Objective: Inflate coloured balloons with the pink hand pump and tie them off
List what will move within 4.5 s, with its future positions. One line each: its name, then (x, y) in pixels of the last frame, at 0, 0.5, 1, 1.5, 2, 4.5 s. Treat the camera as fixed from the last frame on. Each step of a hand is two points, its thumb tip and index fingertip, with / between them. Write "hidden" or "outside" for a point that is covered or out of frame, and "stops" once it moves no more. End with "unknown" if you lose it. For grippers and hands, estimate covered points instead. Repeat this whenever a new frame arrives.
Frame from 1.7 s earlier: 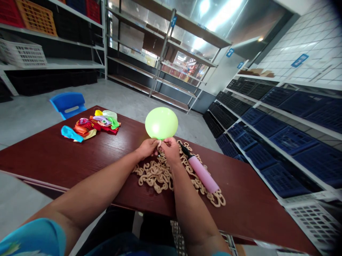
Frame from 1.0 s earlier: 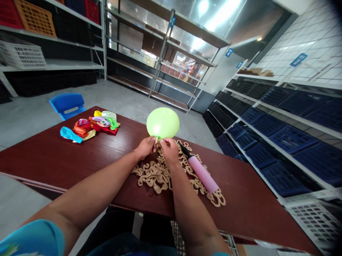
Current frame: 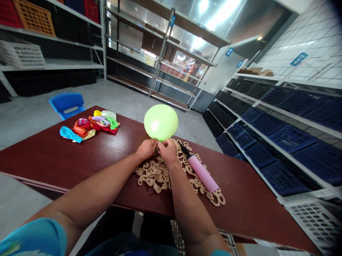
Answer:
light green balloon: (161, 122) (162, 122) (161, 122) (166, 120) (164, 115) (148, 115)
left hand: (159, 142)/(158, 148) (159, 140)/(159, 147) (159, 137)/(158, 142) (158, 138)/(158, 144) (156, 137)/(156, 141) unknown

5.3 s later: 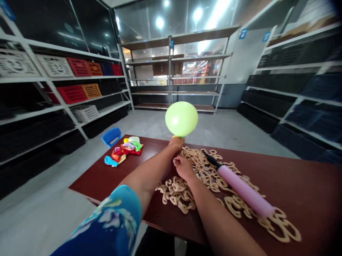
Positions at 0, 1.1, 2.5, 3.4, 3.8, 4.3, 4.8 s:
blue balloon: (110, 161) (110, 161) (168, 154) (159, 157) (152, 154) stops
pink hand pump: (239, 188) (239, 188) (239, 188) (239, 188) (225, 172) (216, 175) (195, 174)
right hand: (175, 161)/(173, 161) (175, 161)/(174, 161) (171, 160)/(171, 157) (166, 158)/(168, 158) (215, 172)/(223, 167) (214, 187)/(216, 173) (197, 187)/(196, 172)

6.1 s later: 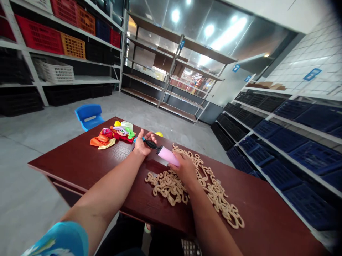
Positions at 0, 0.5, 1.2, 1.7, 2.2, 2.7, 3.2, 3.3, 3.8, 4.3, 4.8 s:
blue balloon: (135, 141) (138, 137) (146, 80) (157, 104) (145, 71) (153, 100) (138, 71) (133, 53) (151, 107) (129, 54) (153, 100)
pink hand pump: (167, 155) (169, 156) (180, 151) (178, 152) (181, 151) (178, 152) stops
left hand: (144, 130)/(151, 132) (148, 128)/(148, 138) (159, 91)/(155, 101) (171, 111)/(167, 122) (164, 86)/(159, 98) (170, 110)/(165, 121) (161, 89)/(154, 100) (159, 82)/(152, 92) (171, 117)/(166, 127) (156, 85)/(150, 93) (172, 115)/(166, 124)
right hand: (171, 164)/(173, 152) (170, 165)/(175, 151) (176, 162)/(180, 154) (175, 162)/(180, 155) (177, 161)/(181, 153) (176, 162)/(180, 155) stops

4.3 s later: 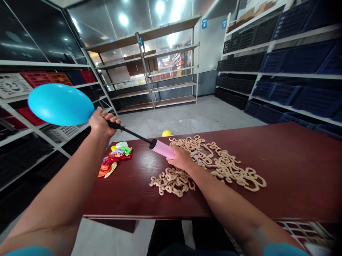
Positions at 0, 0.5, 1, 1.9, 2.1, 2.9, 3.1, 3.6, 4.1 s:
blue balloon: (61, 105) (111, 121) (57, 109) (68, 111) (52, 104) (66, 112) (48, 108) (102, 129) (58, 112)
left hand: (105, 108)/(104, 117) (138, 121)/(138, 132) (104, 111)/(102, 121) (112, 113)/(110, 123) (104, 110)/(102, 119) (114, 114)/(113, 125) (104, 112)/(102, 122) (134, 127)/(135, 138) (104, 115)/(106, 125)

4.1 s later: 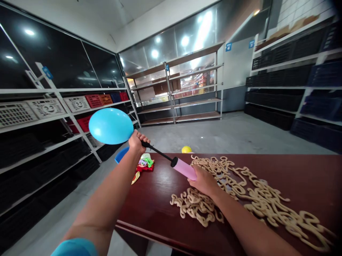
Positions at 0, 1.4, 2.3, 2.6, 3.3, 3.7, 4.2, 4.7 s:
blue balloon: (111, 126) (138, 131) (129, 136) (137, 134) (127, 139) (130, 138) (117, 134) (131, 140)
left hand: (139, 130)/(139, 138) (162, 136)/(162, 145) (155, 136)/(155, 144) (162, 140)/(161, 149) (154, 139)/(154, 147) (157, 140)/(156, 148) (146, 137)/(146, 144) (158, 141)/(158, 149)

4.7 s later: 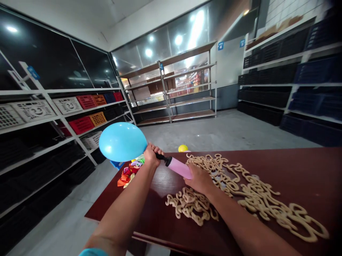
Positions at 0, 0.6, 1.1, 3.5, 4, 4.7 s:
blue balloon: (123, 142) (113, 141) (116, 137) (208, 158) (200, 139) (194, 138)
pink hand pump: (178, 167) (181, 167) (180, 168) (213, 186) stops
left hand: (151, 141)/(152, 149) (143, 139)/(144, 147) (147, 140)/(147, 148) (178, 166)/(178, 165) (192, 173)/(192, 177) (174, 160)/(173, 166)

